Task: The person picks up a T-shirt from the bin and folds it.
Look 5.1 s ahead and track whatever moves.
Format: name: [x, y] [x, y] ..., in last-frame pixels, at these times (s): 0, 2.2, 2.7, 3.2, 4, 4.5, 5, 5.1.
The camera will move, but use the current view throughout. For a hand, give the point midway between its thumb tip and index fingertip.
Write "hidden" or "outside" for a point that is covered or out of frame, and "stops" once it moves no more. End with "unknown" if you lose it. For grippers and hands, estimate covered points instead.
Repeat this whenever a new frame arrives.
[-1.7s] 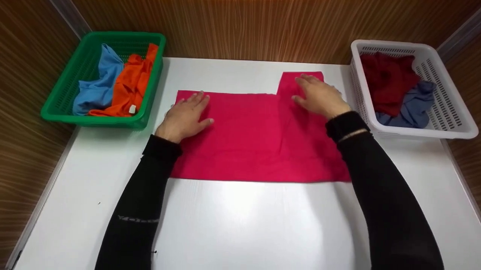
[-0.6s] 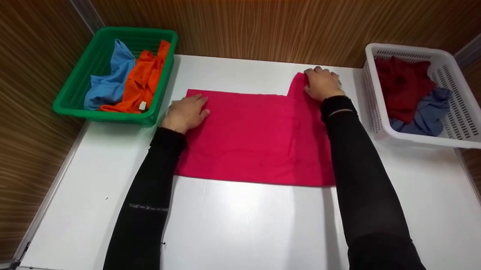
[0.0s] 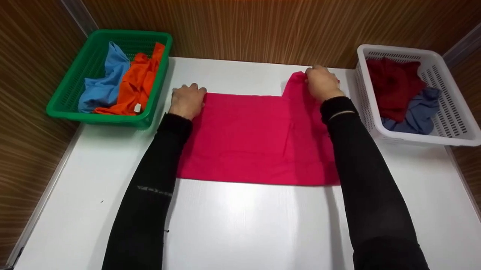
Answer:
right hand: [310, 79] [329, 87] [323, 129] [324, 159] [296, 145] [293, 127] [292, 121] [292, 121]

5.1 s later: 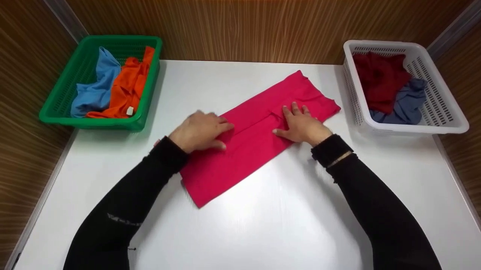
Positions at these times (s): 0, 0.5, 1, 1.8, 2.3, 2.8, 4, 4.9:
pink T-shirt: [251, 135] [251, 135] [257, 140] [260, 144] [259, 144] [260, 139] [261, 130] [261, 130]
left hand: [233, 137] [230, 137] [242, 153] [258, 154] [255, 153] unknown
right hand: [283, 118] [275, 123] [274, 119] [273, 121] [272, 151] [270, 145] [279, 121] [291, 181]

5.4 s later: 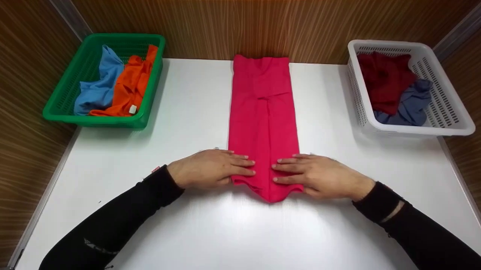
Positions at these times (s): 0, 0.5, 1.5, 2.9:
pink T-shirt: [263, 128] [262, 109] [261, 117] [259, 115]
left hand: [247, 176] [243, 136] [243, 106] [245, 146]
right hand: [289, 182] [299, 141] [295, 109] [274, 148]

